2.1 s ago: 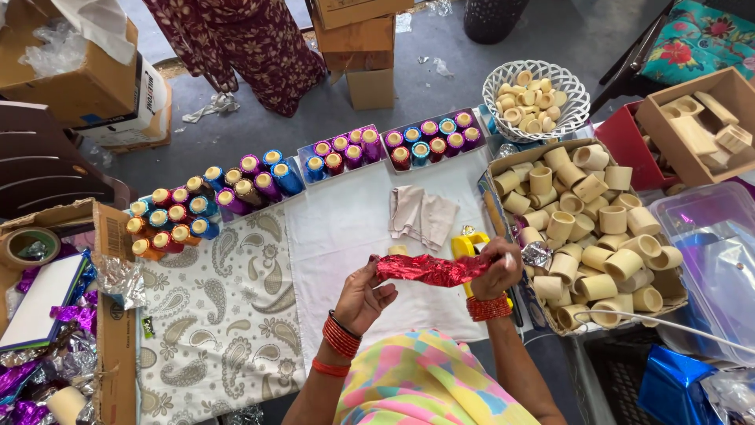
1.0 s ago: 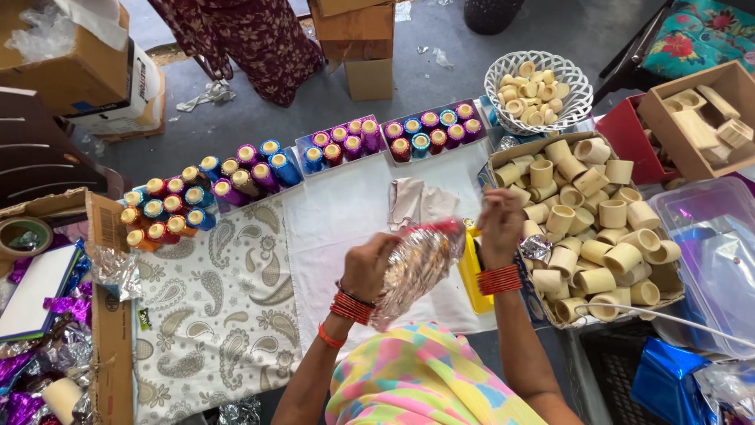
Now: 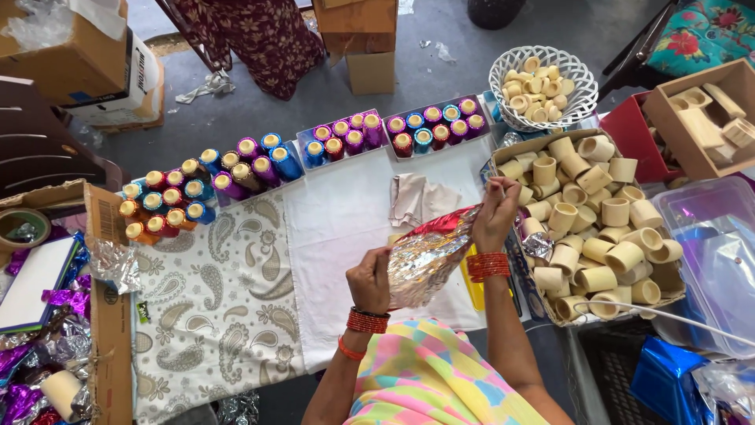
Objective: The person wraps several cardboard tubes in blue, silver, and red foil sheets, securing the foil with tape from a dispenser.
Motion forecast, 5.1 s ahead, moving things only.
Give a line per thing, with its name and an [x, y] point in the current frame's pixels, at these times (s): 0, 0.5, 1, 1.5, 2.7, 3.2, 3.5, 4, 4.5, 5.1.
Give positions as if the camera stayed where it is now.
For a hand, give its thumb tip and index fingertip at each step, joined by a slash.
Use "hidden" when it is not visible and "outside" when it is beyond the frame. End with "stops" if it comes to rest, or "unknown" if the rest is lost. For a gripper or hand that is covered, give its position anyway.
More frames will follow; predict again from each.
red and silver foil sheet: [429, 254] [425, 248] [403, 243] [397, 242] [363, 276] [361, 271] [379, 269] [393, 263] [383, 256] [381, 257]
short cardboard tube: [400, 243] [400, 243] [400, 243] [400, 243] [400, 243] [399, 247] [415, 244] [393, 273] [385, 279] [390, 287]
left hand: [383, 250]/[387, 248] [405, 253]/[396, 235] [371, 248]/[377, 243] [365, 248]/[375, 251] [332, 266]/[335, 264] [353, 290]/[328, 268] [367, 287]/[348, 258] [379, 280]/[368, 246] [373, 286]/[368, 271] [392, 301]/[383, 281]
right hand: [499, 182]/[495, 181] [469, 185]/[468, 180] [500, 193]/[486, 185] [444, 226]/[441, 216] [430, 236]/[430, 229] [406, 239]/[405, 227] [424, 239]/[421, 230] [398, 280]/[389, 266] [393, 284]/[382, 262] [428, 273]/[423, 262]

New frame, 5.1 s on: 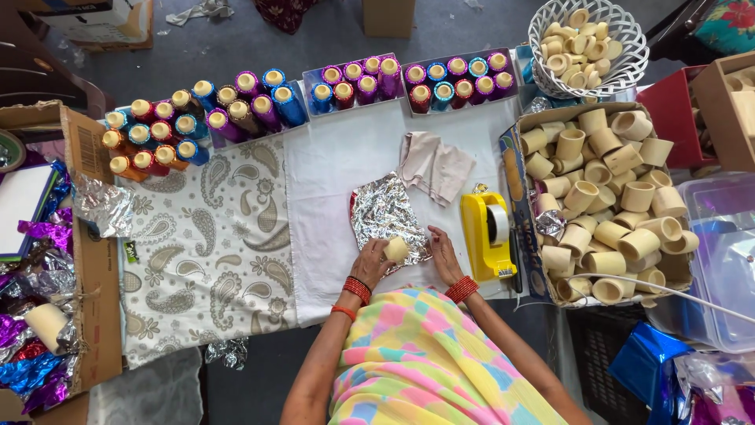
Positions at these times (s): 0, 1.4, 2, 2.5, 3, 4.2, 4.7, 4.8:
red and silver foil sheet: [387, 217] [393, 218] [398, 219] [398, 219] [397, 218] [405, 230] stops
left hand: [394, 263]/[387, 241] [395, 262]/[393, 253] [390, 248]/[398, 237] [391, 251]/[396, 240] [395, 251]/[394, 241] [394, 250]/[393, 243] [380, 255]/[377, 252] [375, 254]/[369, 251]
right hand: [434, 237]/[429, 226] [447, 240]/[421, 256] [417, 250]/[411, 240] [409, 237]/[409, 234] [416, 230]/[415, 223] [409, 263]/[409, 252] [408, 260]/[407, 251] [409, 255]/[408, 250]

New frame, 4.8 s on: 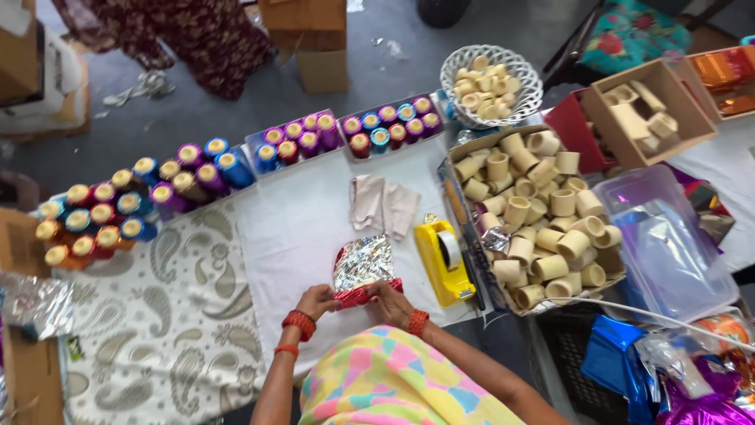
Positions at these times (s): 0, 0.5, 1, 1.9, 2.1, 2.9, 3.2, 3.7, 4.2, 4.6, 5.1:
left hand: [340, 302]/[335, 300] [347, 294]/[341, 286] [363, 310]/[363, 289] [369, 309]/[362, 296] [370, 307]/[362, 297] [365, 297]/[361, 287] [363, 301]/[361, 291] [360, 285]/[356, 289] [340, 271]/[342, 282] [347, 271]/[344, 272] [365, 298]/[360, 279]
right hand: [372, 298]/[370, 293] [373, 292]/[373, 289] [375, 290]/[373, 278] [375, 279]/[372, 279] [386, 271]/[378, 270] [389, 281]/[382, 274] [374, 304]/[367, 289] [372, 301]/[370, 287] [371, 288]/[374, 282] [371, 275]/[374, 273] [374, 277]/[373, 271]

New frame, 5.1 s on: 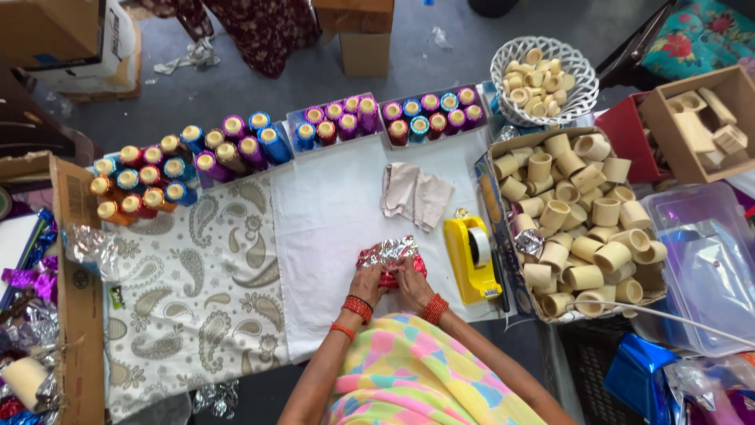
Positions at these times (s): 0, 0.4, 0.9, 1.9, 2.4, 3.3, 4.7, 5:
red and silver foil sheet: [390, 260] [393, 265] [392, 269] [394, 266] [397, 268] [390, 265] [387, 273] [390, 278]
left hand: [386, 287]/[383, 268] [388, 292]/[384, 270] [391, 299]/[384, 283] [384, 294]/[378, 278] [384, 288]/[383, 271] [385, 279]/[382, 269] [386, 276]/[380, 256] [386, 281]/[382, 269]
right hand: [397, 267]/[397, 262] [398, 267]/[398, 263] [419, 257]/[405, 256] [394, 286]/[391, 270] [394, 276]/[391, 264] [407, 243]/[406, 233] [392, 244]/[390, 241] [398, 268]/[392, 257]

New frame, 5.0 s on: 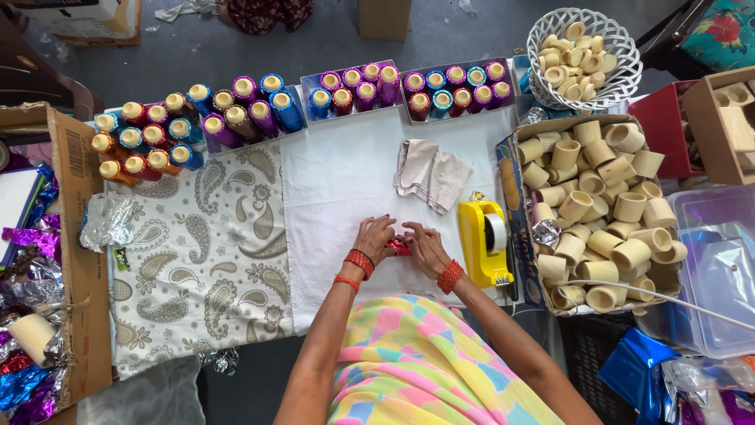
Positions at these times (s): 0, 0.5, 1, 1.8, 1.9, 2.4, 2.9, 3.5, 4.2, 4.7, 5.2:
red and silver foil sheet: [399, 246] [405, 250] [398, 251] [406, 246] [407, 246] [406, 243] [407, 234] [410, 225] [408, 244] [414, 261] [418, 279]
left hand: [394, 249]/[391, 237] [396, 261]/[394, 244] [396, 261]/[396, 243] [397, 259]/[396, 242] [398, 259]/[396, 242] [398, 256]/[391, 243] [403, 249]/[389, 244] [412, 249]/[399, 231] [409, 255]/[413, 231] [425, 279]/[409, 232] [428, 282]/[410, 244]
right hand: [409, 236]/[403, 225] [416, 236]/[412, 228] [408, 255]/[402, 241] [409, 265]/[401, 253] [408, 269]/[402, 257] [414, 274]/[412, 264] [410, 247]/[405, 248] [417, 238]/[415, 233] [423, 254]/[411, 232] [440, 269]/[453, 240] [445, 302]/[496, 264]

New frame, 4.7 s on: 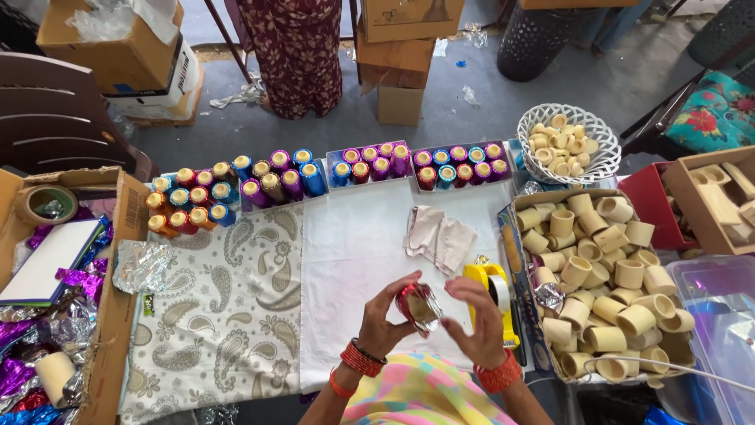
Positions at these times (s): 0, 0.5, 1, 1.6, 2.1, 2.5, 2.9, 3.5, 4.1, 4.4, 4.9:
red and silver foil sheet: [419, 307] [421, 322] [423, 318] [442, 311] [427, 319] [436, 319] [444, 331] [436, 321] [438, 299] stops
left hand: [430, 326]/[414, 279] [431, 326]/[413, 287] [441, 326]/[417, 285] [433, 322]/[426, 286] [435, 326]/[415, 286] [443, 325]/[425, 287] [443, 340]/[429, 298] [439, 336]/[421, 297] [444, 316]/[421, 285] [442, 316]/[429, 283] [443, 316]/[435, 288]
right hand: [443, 315]/[453, 287] [447, 344]/[492, 307] [466, 343]/[487, 305] [460, 313]/[449, 282] [525, 324]/[543, 325] [509, 366]/[502, 323] [460, 327]/[432, 301] [513, 354]/[514, 325] [428, 346]/[445, 323] [427, 342]/[455, 315] [428, 341]/[454, 310]

